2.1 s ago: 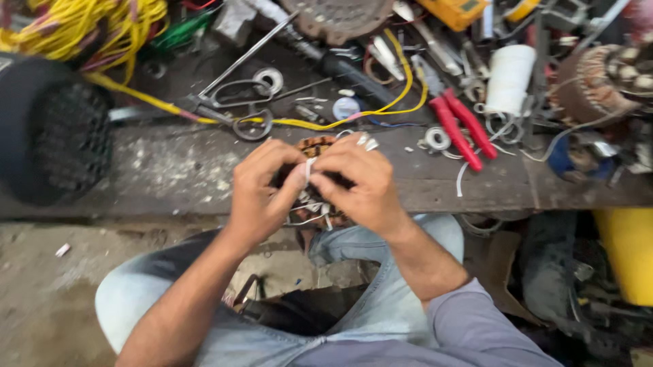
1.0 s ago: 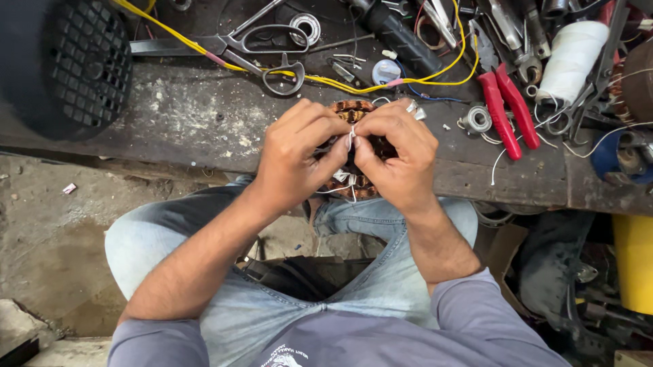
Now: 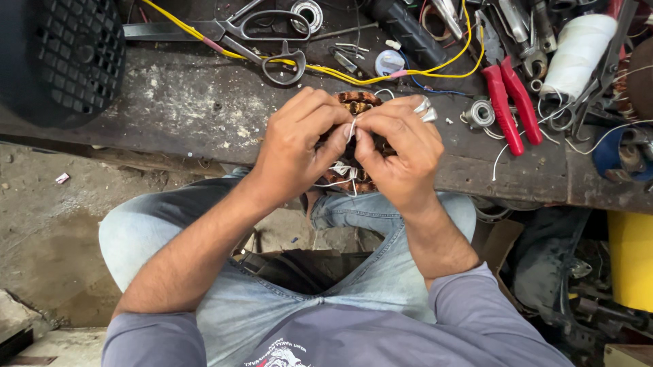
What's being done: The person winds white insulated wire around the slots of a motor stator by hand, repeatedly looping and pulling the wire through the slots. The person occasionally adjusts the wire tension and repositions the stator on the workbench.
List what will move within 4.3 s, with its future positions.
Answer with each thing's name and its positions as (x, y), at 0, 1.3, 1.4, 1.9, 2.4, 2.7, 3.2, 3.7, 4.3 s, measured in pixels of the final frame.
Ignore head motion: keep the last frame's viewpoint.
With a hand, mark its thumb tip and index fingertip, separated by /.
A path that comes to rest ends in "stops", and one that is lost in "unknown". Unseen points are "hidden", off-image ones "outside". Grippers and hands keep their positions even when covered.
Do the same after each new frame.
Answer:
left hand: (350, 129)/(346, 120) (347, 135)/(346, 122) (345, 145)/(350, 130) (346, 142)/(347, 131) (340, 148)/(341, 133) (351, 139)/(353, 126) (342, 146)/(342, 131) (336, 138)/(326, 125) (343, 144)/(343, 132)
right hand: (358, 127)/(364, 121) (363, 131)/(368, 127) (362, 133)/(369, 129) (361, 135)/(367, 130) (357, 140)/(367, 135) (365, 129)/(370, 123) (357, 139)/(362, 131) stops

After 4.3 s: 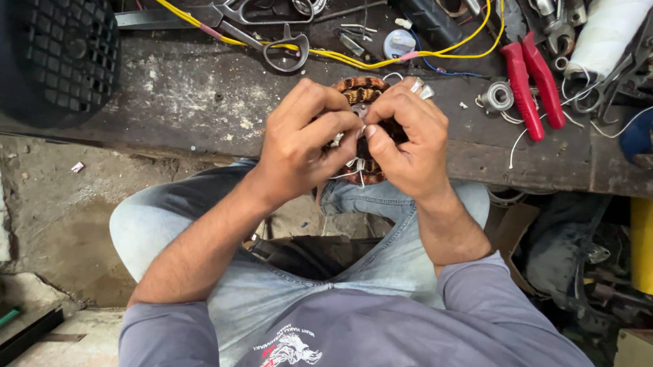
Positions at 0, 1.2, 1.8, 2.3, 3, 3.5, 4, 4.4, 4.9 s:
small copper-wound motor stator: (361, 131) (359, 130) (362, 130) (360, 132) (363, 130) (362, 132) (364, 126) (361, 126) (339, 116)
white insulated wire: (363, 124) (357, 115) (360, 117) (361, 116) (361, 118) (358, 118) (358, 113) (358, 113) (338, 99)
left hand: (354, 135)/(354, 122) (353, 128)/(349, 113) (354, 131)/(351, 119) (355, 134)/(359, 118) (352, 131)/(353, 117) (353, 128)/(357, 110) (350, 124)/(352, 112) (354, 115)/(352, 105) (340, 93)/(325, 91)
right hand: (368, 124)/(376, 120) (362, 120)/(366, 114) (364, 123)/(370, 115) (369, 129)/(372, 120) (367, 120)/(373, 114) (364, 122)/(368, 110) (362, 123)/(369, 116) (359, 118)/(369, 113) (345, 96)/(360, 88)

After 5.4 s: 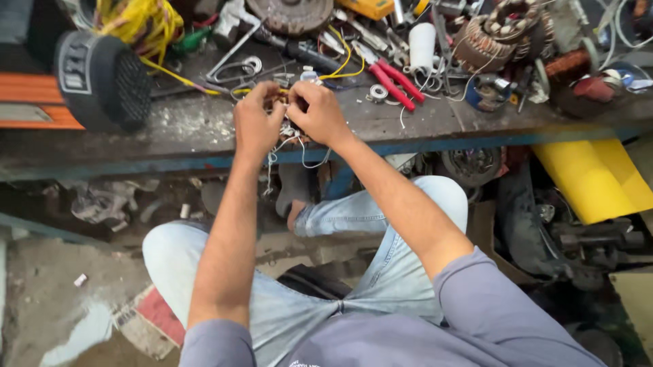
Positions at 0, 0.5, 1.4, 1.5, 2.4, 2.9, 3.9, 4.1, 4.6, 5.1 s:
small copper-wound motor stator: (291, 116) (300, 115) (303, 115) (304, 117) (303, 111) (304, 109) (304, 110) (304, 108) (306, 110) (305, 116)
white insulated wire: (287, 106) (296, 106) (301, 103) (303, 104) (306, 104) (306, 102) (302, 89) (300, 88) (302, 91) (301, 95)
left hand: (282, 99)/(280, 85) (287, 101)/(288, 94) (292, 99)/(293, 89) (296, 104)/(298, 89) (307, 111)/(306, 105) (299, 101)/(292, 98) (296, 92)/(292, 66) (298, 93)/(298, 75) (296, 93)/(302, 73) (299, 95)/(297, 85)
right hand: (291, 106)/(298, 103) (304, 102)/(307, 98) (311, 101)/(314, 100) (312, 100)/(314, 100) (309, 100)/(311, 97) (319, 102)/(320, 103) (311, 91)/(312, 86) (327, 78)/(318, 73) (303, 98)/(302, 86) (306, 97)/(306, 96)

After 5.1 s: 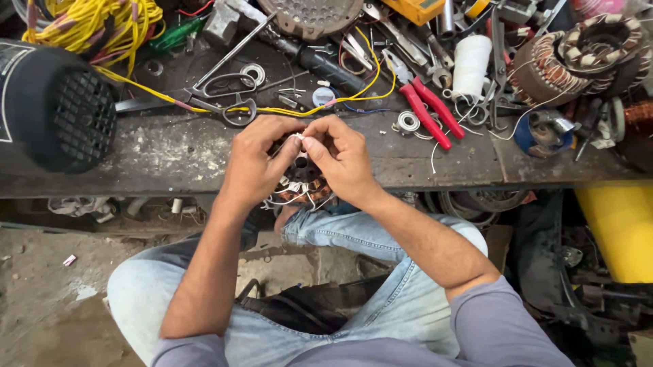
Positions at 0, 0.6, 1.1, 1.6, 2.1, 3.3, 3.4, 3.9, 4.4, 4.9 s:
white insulated wire: (300, 138) (292, 149) (294, 139) (296, 138) (298, 145) (291, 143) (292, 142) (291, 143) (291, 146) (293, 148)
left hand: (297, 139)/(296, 126) (291, 137)/(297, 136) (292, 142)/(289, 141) (293, 149)/(289, 143) (296, 154)/(291, 147) (285, 145)/(272, 144) (288, 148)/(277, 149) (288, 147)/(276, 144) (287, 155)/(281, 148) (288, 153)/(279, 148)
right hand: (306, 140)/(307, 137) (301, 150)/(302, 142) (306, 144)/(316, 133) (303, 144)/(303, 138) (305, 147)/(304, 141) (301, 142)/(304, 139) (301, 143)/(302, 141) (297, 147)/(300, 143) stops

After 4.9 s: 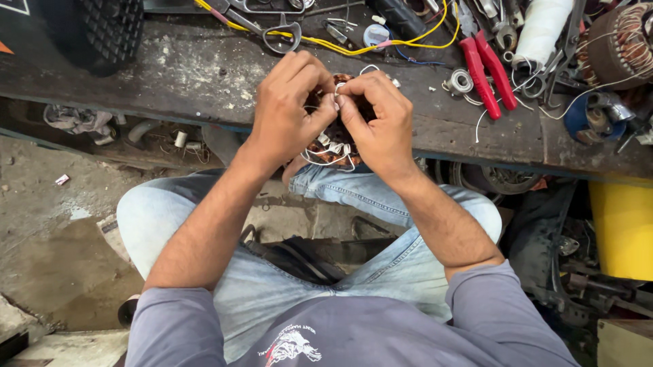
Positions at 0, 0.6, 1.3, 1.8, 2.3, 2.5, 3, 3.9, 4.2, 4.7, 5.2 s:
left hand: (332, 99)/(323, 91) (332, 101)/(330, 89) (336, 99)/(329, 91) (336, 102)/(334, 93) (339, 107)/(338, 100) (339, 110)/(335, 98) (335, 109)/(335, 97) (334, 104)/(333, 92) (333, 103)/(333, 93) (344, 107)/(354, 87) (339, 114)/(349, 97)
right hand: (341, 98)/(346, 93) (341, 99)/(347, 95) (343, 99)/(347, 91) (348, 98)/(349, 94) (351, 102)/(354, 99) (352, 102)/(354, 101) (344, 101)/(350, 99) (343, 98)/(347, 92) (342, 98)/(347, 92) (350, 98)/(353, 90) (351, 112)/(355, 103)

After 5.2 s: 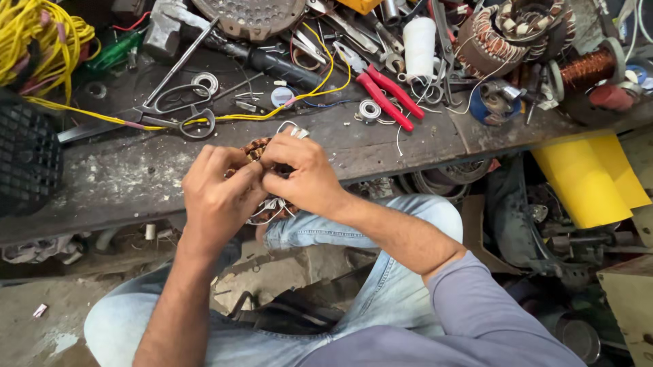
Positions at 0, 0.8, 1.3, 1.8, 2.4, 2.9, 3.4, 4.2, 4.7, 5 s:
left hand: (258, 180)/(259, 165) (255, 171)/(250, 164) (254, 171)/(248, 163) (255, 176)/(250, 168) (255, 174)/(248, 169) (252, 172)/(248, 163) (255, 176)/(248, 169) (243, 166)/(241, 162) (251, 169)/(248, 164) (248, 168)/(242, 165)
right hand: (268, 175)/(269, 166) (264, 168)/(265, 163) (262, 170)/(263, 161) (263, 175)/(265, 166) (262, 170)/(265, 165) (261, 171)/(264, 166) (263, 169)/(268, 164) (265, 168)/(269, 162) (256, 170)/(264, 157) (261, 171)/(266, 166)

